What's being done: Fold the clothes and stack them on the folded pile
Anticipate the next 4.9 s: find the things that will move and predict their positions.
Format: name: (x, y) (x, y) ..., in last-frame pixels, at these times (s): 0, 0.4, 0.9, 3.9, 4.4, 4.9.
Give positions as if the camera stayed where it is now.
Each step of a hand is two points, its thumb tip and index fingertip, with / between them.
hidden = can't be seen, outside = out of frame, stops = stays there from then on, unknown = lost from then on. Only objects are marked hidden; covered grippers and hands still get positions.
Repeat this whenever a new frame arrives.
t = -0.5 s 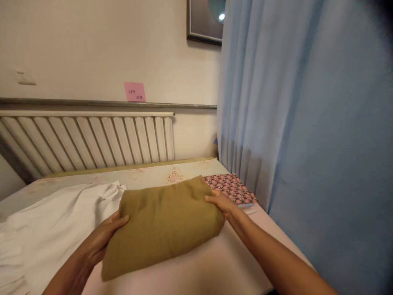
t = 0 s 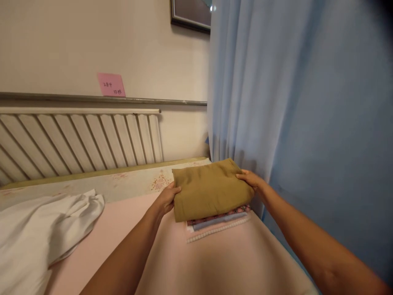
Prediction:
olive green folded garment: (211, 191) (213, 190) (215, 195) (212, 208) stops
white short-sleeved shirt: (37, 229) (37, 229) (37, 229) (45, 251) hidden hidden
left hand: (184, 189)/(184, 178) (190, 189)/(189, 180) (192, 198)/(192, 195) (48, 288)/(43, 286) unknown
right hand: (234, 176)/(231, 172) (236, 180)/(234, 178) (239, 188)/(238, 187) unknown

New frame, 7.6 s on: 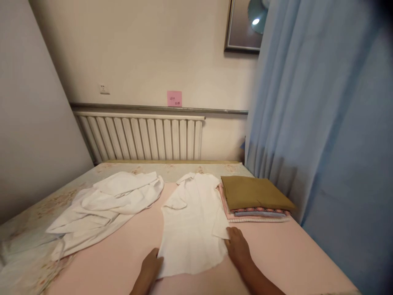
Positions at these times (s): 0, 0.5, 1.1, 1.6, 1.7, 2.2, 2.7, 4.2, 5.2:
white short-sleeved shirt: (193, 225) (190, 233) (192, 239) (193, 240) stops
left hand: (158, 258)/(162, 257) (136, 265)/(141, 261) (144, 261)/(144, 246) (191, 250)/(191, 235) stops
right hand: (230, 240)/(226, 233) (240, 259)/(237, 261) (238, 263)/(236, 264) (246, 262)/(242, 262) stops

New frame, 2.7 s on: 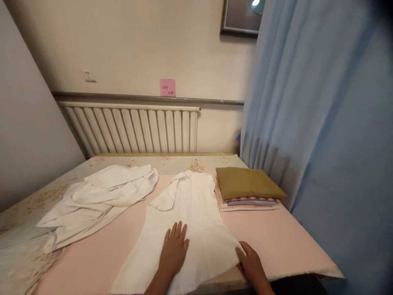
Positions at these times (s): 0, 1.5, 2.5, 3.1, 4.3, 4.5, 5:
right hand: (238, 247)/(232, 247) (236, 247)/(232, 247) (237, 247)/(232, 246) (237, 247)/(232, 247) (241, 243)/(240, 238) (224, 236)/(220, 228) (192, 241)/(186, 228)

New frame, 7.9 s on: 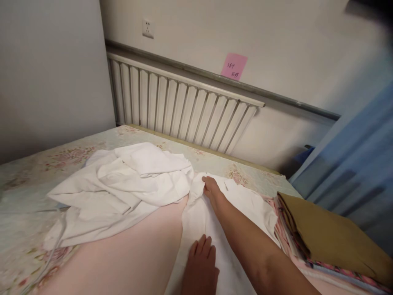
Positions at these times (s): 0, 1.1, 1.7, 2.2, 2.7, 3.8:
white short-sleeved shirt: (230, 242) (232, 242) (232, 238) (233, 237) (235, 239) (246, 264)
left hand: (216, 267)/(217, 247) (173, 272)/(179, 266) (174, 236)/(176, 230) (179, 213)/(180, 211) (186, 219)/(186, 216) (191, 229)/(194, 219)
right hand: (198, 174)/(198, 173) (177, 198)/(183, 193) (183, 192)/(185, 196) (194, 196)/(199, 197) (199, 201)/(204, 201) (222, 239)/(219, 228)

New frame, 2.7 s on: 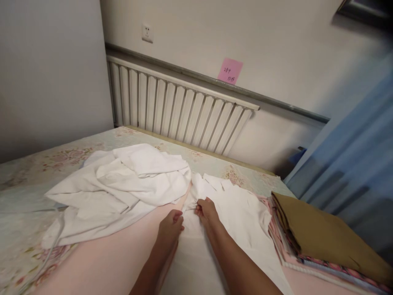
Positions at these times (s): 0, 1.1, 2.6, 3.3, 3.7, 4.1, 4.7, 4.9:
white short-sleeved shirt: (230, 238) (242, 265) (240, 275) (239, 274) (237, 269) stops
left hand: (183, 218)/(183, 215) (187, 228)/(190, 218) (195, 228)/(194, 225) (195, 233)/(192, 225) (195, 233)/(194, 229) (195, 242)/(196, 228) (196, 237)/(196, 230) (195, 236)/(195, 229)
right hand: (196, 201)/(201, 200) (217, 236)/(214, 226) (218, 243)/(214, 235) (214, 247)/(211, 244) (212, 246)/(208, 241) stops

